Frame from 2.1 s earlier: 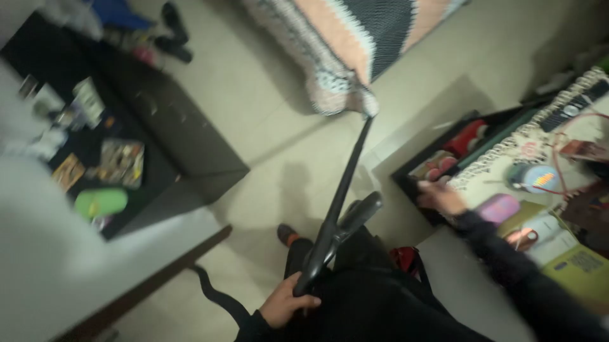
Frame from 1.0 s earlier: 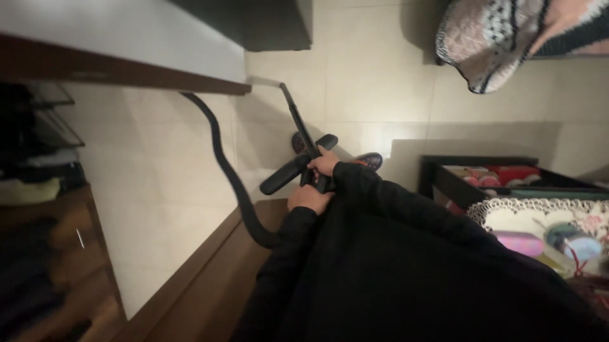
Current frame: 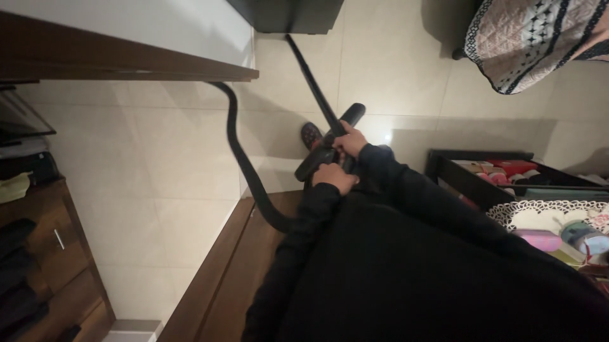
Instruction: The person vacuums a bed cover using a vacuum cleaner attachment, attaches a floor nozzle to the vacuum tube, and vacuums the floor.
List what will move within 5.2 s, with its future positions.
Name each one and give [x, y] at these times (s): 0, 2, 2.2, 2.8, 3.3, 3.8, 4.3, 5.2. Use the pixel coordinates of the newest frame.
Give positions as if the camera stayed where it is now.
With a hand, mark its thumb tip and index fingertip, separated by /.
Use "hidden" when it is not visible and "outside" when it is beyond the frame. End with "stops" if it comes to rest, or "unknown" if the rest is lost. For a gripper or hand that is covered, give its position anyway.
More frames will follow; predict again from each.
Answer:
black vacuum tube with hose: [316, 91] outside outside outside outside outside outside outside
black T-shaped floor nozzle: [328, 144] outside outside outside outside outside outside outside
left hand: [357, 178]/[337, 175] [502, 24]/[480, 27] outside/[474, 9] outside outside outside outside outside
right hand: [337, 144]/[341, 119] [421, 25]/[415, 30] outside outside outside outside outside outside

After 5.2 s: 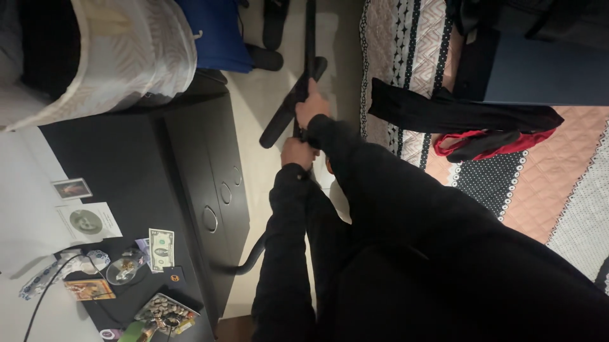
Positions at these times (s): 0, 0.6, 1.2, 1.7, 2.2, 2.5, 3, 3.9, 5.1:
black vacuum tube with hose: [310, 48] [254, 56] [351, 74] [356, 86] [330, 132] [322, 167] [336, 237] [332, 317] outside
black T-shaped floor nozzle: [290, 106] [261, 120] [333, 130] [333, 136] [338, 166] [323, 204] [335, 268] outside outside
left hand: [312, 147]/[312, 154] [287, 152]/[279, 153] [355, 171]/[344, 168] [351, 164]/[345, 167] [313, 209]/[312, 214] [296, 243]/[298, 244] [312, 308]/[310, 310] outside outside
right hand: [301, 103]/[313, 77] [260, 109]/[266, 81] [344, 126]/[356, 102] [343, 123]/[361, 101] [305, 161]/[321, 140] [293, 199]/[308, 177] [309, 268]/[324, 242] [313, 334]/[328, 313] outside

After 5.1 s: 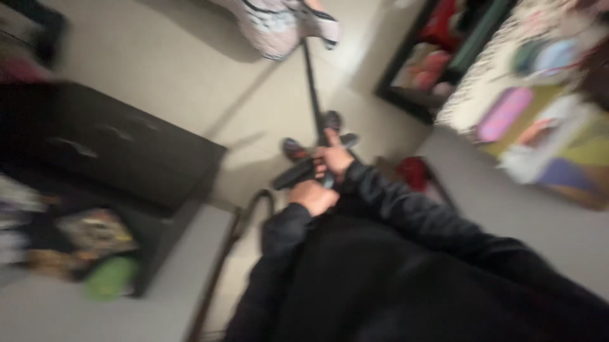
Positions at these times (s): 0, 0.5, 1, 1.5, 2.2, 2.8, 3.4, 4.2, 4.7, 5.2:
black vacuum tube with hose: [314, 100] [330, 82] [373, 30] outside outside outside outside outside outside outside
black T-shaped floor nozzle: [306, 168] [319, 140] [358, 96] [374, 3] outside outside outside outside outside outside
left hand: [334, 198]/[325, 200] [342, 170]/[333, 173] [375, 131]/[361, 136] [382, 46]/[374, 28] outside outside outside outside outside outside
right hand: [317, 151]/[324, 129] [329, 127]/[341, 103] [374, 89]/[377, 83] outside outside outside outside outside outside outside

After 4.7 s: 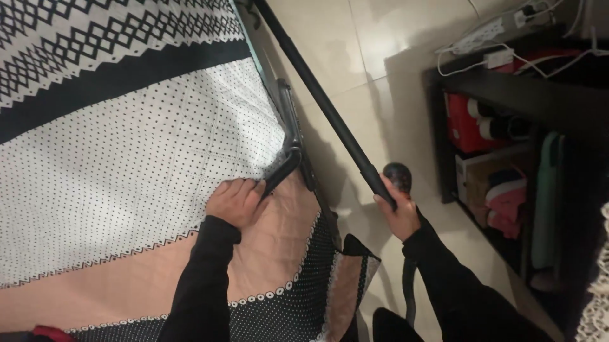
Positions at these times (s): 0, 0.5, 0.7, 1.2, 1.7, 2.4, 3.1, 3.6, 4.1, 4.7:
black vacuum tube with hose: [322, 100] [347, 47] [337, 49] [395, 64] [418, 79] [417, 89] [437, 188] [464, 161] [442, 171] [391, 201]
black T-shaped floor nozzle: [294, 152] [296, 154] [300, 153] [302, 151] [302, 152] [296, 156] [298, 166] [302, 166] [302, 167] [302, 175]
left hand: [268, 197]/[261, 182] [272, 199]/[265, 185] [273, 198]/[265, 185] [274, 196]/[266, 184] [274, 200]/[265, 186] [270, 200]/[262, 188] [272, 204]/[262, 191] [273, 202]/[265, 191] [273, 205]/[263, 194] [270, 207]/[261, 199]
right hand: [377, 196]/[383, 174] [366, 113]/[373, 92] [345, 92]/[353, 71] [393, 103]/[404, 87] [400, 171]/[420, 152] [394, 211]/[415, 193] [403, 304]/[425, 285] [418, 257]/[439, 241] [397, 276]/[419, 257] [372, 322]/[390, 301]

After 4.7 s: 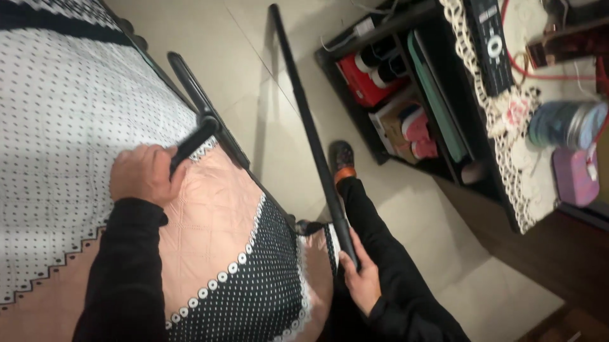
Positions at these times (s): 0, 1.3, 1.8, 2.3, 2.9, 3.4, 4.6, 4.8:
black vacuum tube with hose: [312, 133] [378, 192] [394, 177] [423, 216] [445, 243] [487, 290] [529, 340] [535, 335]
black T-shaped floor nozzle: [208, 119] [196, 129] [352, 318] outside outside outside outside outside
left hand: [187, 164]/[172, 157] [193, 167]/[174, 175] outside outside outside outside outside outside
right hand: [341, 256]/[350, 230] [399, 298]/[405, 269] [411, 273]/[416, 245] [446, 292]/[450, 266] [465, 294]/[467, 266] outside/[513, 314] outside outside

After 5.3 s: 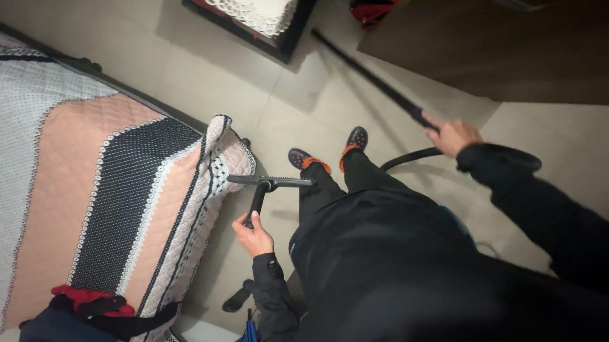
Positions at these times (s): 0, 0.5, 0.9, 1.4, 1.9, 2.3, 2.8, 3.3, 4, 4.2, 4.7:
black vacuum tube with hose: [376, 81] [369, 70] [384, 48] [385, 50] [389, 82] [369, 79] [328, 157] [372, 130] [495, 169] [504, 189] [481, 191]
black T-shaped floor nozzle: [267, 183] [287, 181] [289, 180] [287, 179] [289, 178] [288, 174] [262, 174] [239, 188] [290, 182] [305, 179] [343, 163]
left hand: [254, 213]/[246, 216] [273, 210]/[265, 213] [276, 208]/[267, 212] [275, 212]/[267, 215] [279, 211]/[273, 211] [267, 215]/[270, 215] [234, 210]/[241, 211] [228, 215]/[229, 215] [272, 210]/[274, 205] [286, 208]/[287, 204] [321, 188]/[323, 185]
right hand: [425, 133]/[422, 113] [410, 120]/[407, 100] [415, 99]/[415, 80] [411, 103]/[414, 85] [408, 145]/[413, 124] [383, 138]/[388, 118] [359, 218]/[361, 195] [386, 196]/[396, 180] [489, 213]/[498, 203] [497, 208]/[497, 205] [472, 224]/[474, 218]

